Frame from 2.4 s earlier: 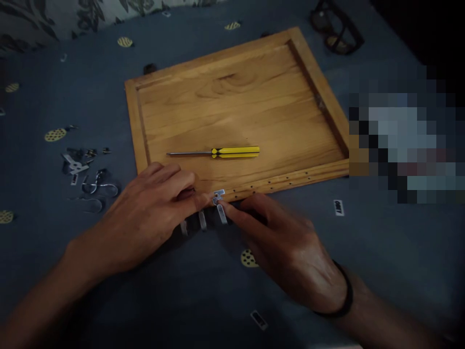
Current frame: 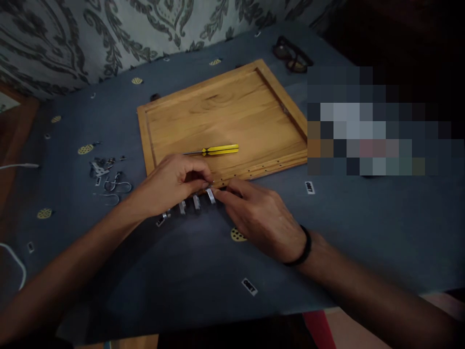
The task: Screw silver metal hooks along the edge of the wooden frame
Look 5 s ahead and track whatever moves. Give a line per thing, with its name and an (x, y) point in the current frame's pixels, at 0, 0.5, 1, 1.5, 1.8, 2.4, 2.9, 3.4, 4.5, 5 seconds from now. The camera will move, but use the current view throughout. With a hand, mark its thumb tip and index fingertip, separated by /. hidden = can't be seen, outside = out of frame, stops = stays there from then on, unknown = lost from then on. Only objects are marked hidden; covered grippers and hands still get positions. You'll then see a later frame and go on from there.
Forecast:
left hand: (209, 183)/(211, 187) (206, 183)/(210, 186) (205, 181)/(210, 186) (207, 181)/(211, 189) (201, 178)/(210, 174) (196, 168)/(202, 170) (205, 169)/(210, 173) (214, 170)/(214, 180) (208, 182)/(208, 183) (209, 185)/(209, 187)

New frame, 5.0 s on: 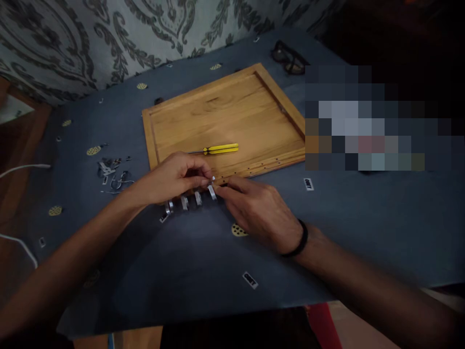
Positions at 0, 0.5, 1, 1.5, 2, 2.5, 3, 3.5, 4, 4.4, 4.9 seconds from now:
yellow and black screwdriver: (209, 150) (209, 150) (209, 150) (209, 150) (209, 150) (209, 150) (209, 150) (209, 151) (248, 107) (228, 169) (205, 182)
left hand: (210, 182)/(211, 184) (208, 180)/(210, 182) (208, 182)/(210, 183) (209, 182)/(212, 181) (213, 204)/(199, 185) (216, 199)/(202, 186) stops
right hand: (226, 195)/(211, 193) (225, 195)/(213, 194) (224, 195)/(211, 193) (226, 196)/(213, 194) (226, 196)/(213, 195) (226, 196)/(215, 197) (226, 195)/(213, 195) (226, 155)/(218, 148) (247, 77)/(269, 89) unknown

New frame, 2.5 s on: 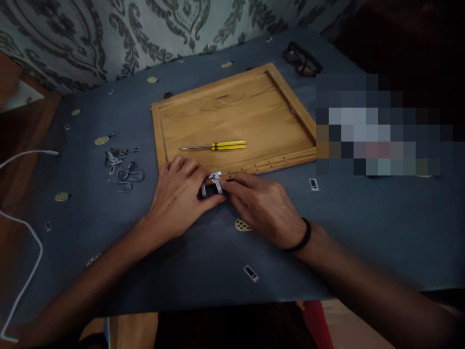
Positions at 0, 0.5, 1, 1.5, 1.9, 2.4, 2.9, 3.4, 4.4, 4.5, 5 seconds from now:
yellow and black screwdriver: (217, 146) (217, 146) (217, 147) (271, 96) (251, 152) (223, 168) (224, 164) (210, 158) (218, 149) (225, 144) (218, 150)
right hand: (231, 191)/(220, 192) (232, 191)/(218, 190) (234, 151)/(226, 144) (274, 66)/(291, 80) unknown

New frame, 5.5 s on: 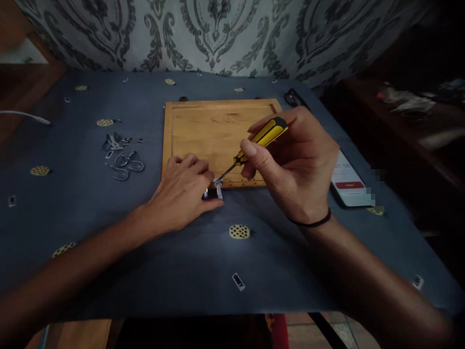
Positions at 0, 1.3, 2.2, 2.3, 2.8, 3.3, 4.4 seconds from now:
right hand: (233, 147)/(254, 141) (230, 153)/(264, 150) (245, 135)/(249, 138) (244, 136)/(248, 137) (237, 146)/(246, 150) (232, 153)/(258, 156) (236, 147)/(249, 154)

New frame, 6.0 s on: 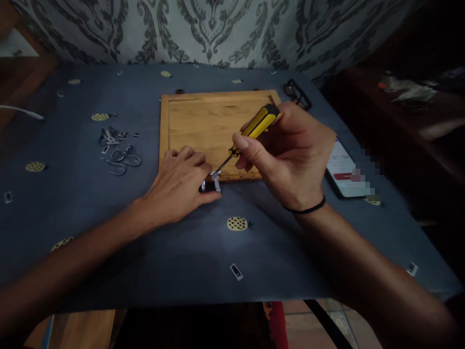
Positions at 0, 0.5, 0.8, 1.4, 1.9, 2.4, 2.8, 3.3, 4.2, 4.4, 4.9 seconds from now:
yellow and black screwdriver: (243, 142) (241, 146) (243, 143) (261, 123) (249, 136) (244, 141) (241, 144) (239, 142) (253, 134) (249, 137) (238, 152)
right hand: (224, 142)/(256, 149) (223, 154)/(244, 149) (224, 154)/(242, 136) (252, 110)/(266, 124) (230, 133)/(252, 139) (224, 142)/(249, 147) (228, 153)/(231, 140) (223, 155)/(228, 139) (233, 128)/(254, 135) (231, 130)/(251, 138) (215, 163)/(235, 162)

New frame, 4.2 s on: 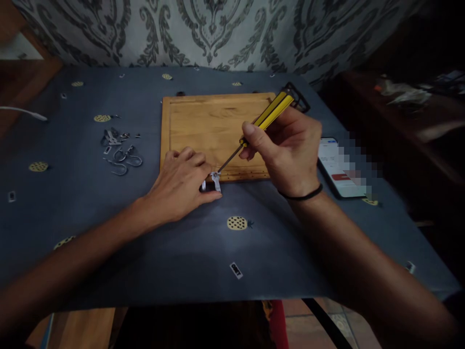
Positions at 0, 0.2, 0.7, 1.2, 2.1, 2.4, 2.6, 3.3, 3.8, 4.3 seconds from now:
yellow and black screwdriver: (252, 135) (248, 138) (237, 152) (242, 149) (242, 141) (230, 145) stops
right hand: (233, 129)/(253, 136) (230, 131)/(250, 139) (215, 162)/(235, 162) (215, 162)/(233, 151) (240, 123)/(248, 136) (236, 157)/(238, 161) (229, 183)/(219, 169) (221, 184)/(215, 178) stops

